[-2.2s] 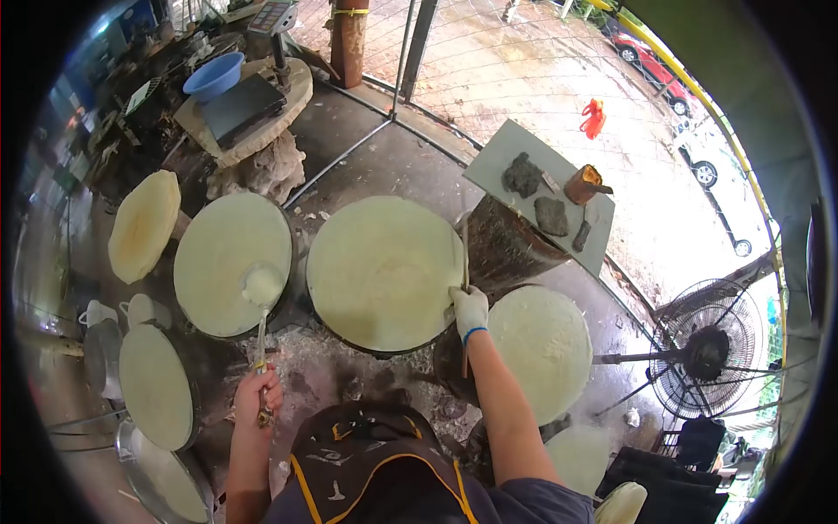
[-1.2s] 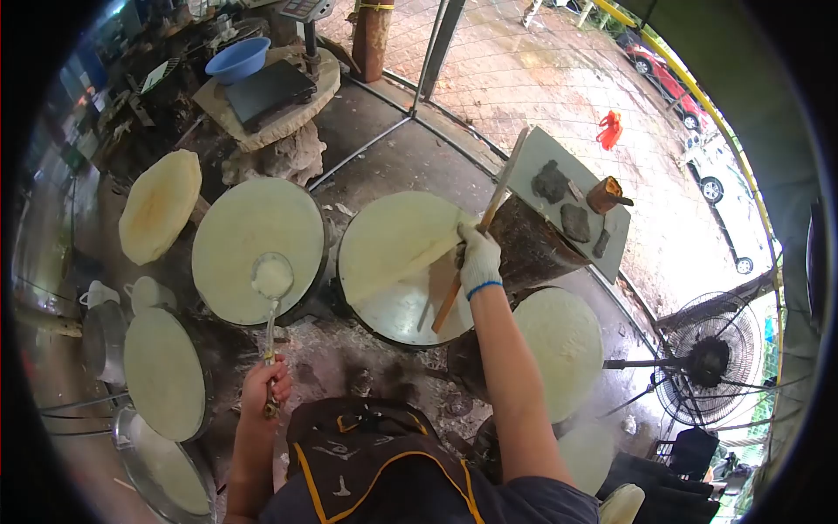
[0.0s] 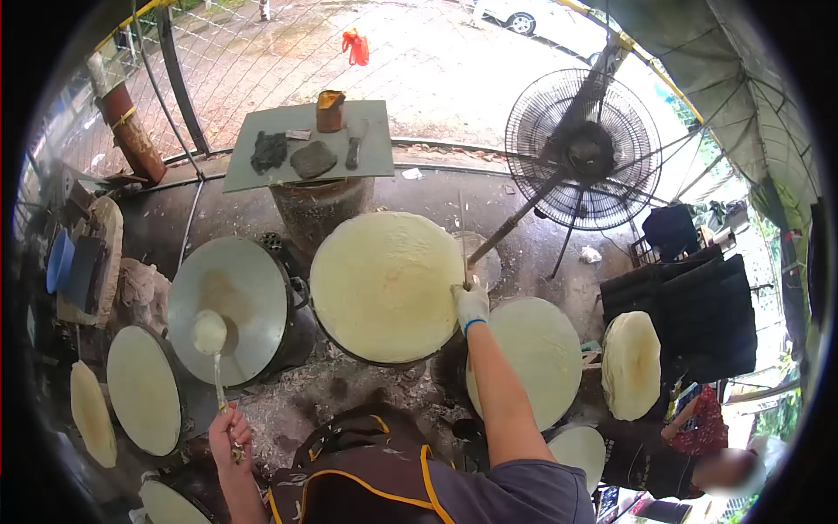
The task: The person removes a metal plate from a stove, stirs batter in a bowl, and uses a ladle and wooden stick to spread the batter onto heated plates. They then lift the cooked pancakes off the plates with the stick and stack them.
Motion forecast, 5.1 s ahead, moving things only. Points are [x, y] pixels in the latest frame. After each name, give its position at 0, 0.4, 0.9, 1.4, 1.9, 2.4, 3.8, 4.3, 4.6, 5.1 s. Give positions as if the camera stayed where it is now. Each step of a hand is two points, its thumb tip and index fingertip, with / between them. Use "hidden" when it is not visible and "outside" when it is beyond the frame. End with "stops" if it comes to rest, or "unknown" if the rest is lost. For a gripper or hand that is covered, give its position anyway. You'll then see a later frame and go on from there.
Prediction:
metal ladle: [213, 348] [248, 330] [235, 346] [312, 354] [439, 357] [443, 385] outside [206, 516] [197, 512] outside
long wooden-handled spatula: [465, 269] [465, 282] [437, 250] [694, 332] [633, 381] [629, 364] outside outside outside outside
large thin pancake: [388, 287] [387, 286] [367, 271] [601, 350] [644, 368] [633, 366] stops
left hand: [225, 410]/[231, 405] [257, 400]/[261, 392] [243, 411]/[247, 405] [315, 415]/[318, 409] [419, 417]/[423, 413] [428, 443]/[433, 439] outside outside outside outside
right hand: [455, 286]/[463, 287] [450, 304]/[454, 298] [410, 255]/[416, 249] [677, 343]/[676, 337] [637, 392]/[639, 388] [626, 385]/[629, 381] [256, 368]/[256, 364] [258, 367]/[264, 363] [265, 365]/[274, 360] outside

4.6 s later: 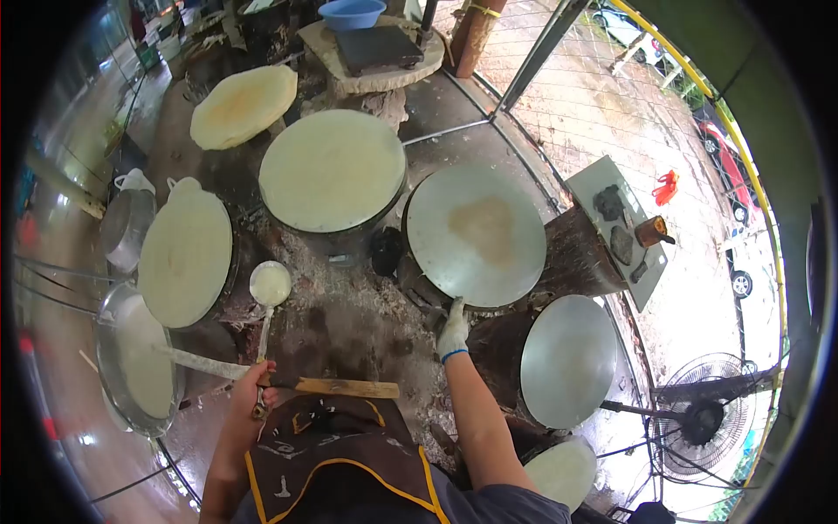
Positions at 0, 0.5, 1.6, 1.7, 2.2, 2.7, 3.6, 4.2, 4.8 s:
metal ladle: [268, 303] [205, 318] [109, 393] [91, 378] [136, 387] [41, 359] [471, 405] [630, 392] [621, 360]
long wooden-handled spatula: [278, 380] [218, 381] [125, 385] [113, 374] [153, 384] [65, 368] [494, 429] [574, 436] [591, 402]
left hand: [261, 364]/[269, 366] [228, 372]/[239, 377] [127, 425]/[129, 423] [113, 419]/[114, 416] [152, 407]/[154, 412] [71, 406]/[69, 404] [415, 452]/[406, 448] [580, 412]/[582, 405] [580, 345]/[585, 343]
right hand: [459, 300]/[459, 302] [264, 366]/[262, 347] [125, 387]/[131, 389] [113, 378]/[119, 379] [153, 385]/[159, 385] [70, 375]/[75, 373] [490, 463]/[492, 443] [554, 452]/[557, 447] [576, 414]/[576, 412]

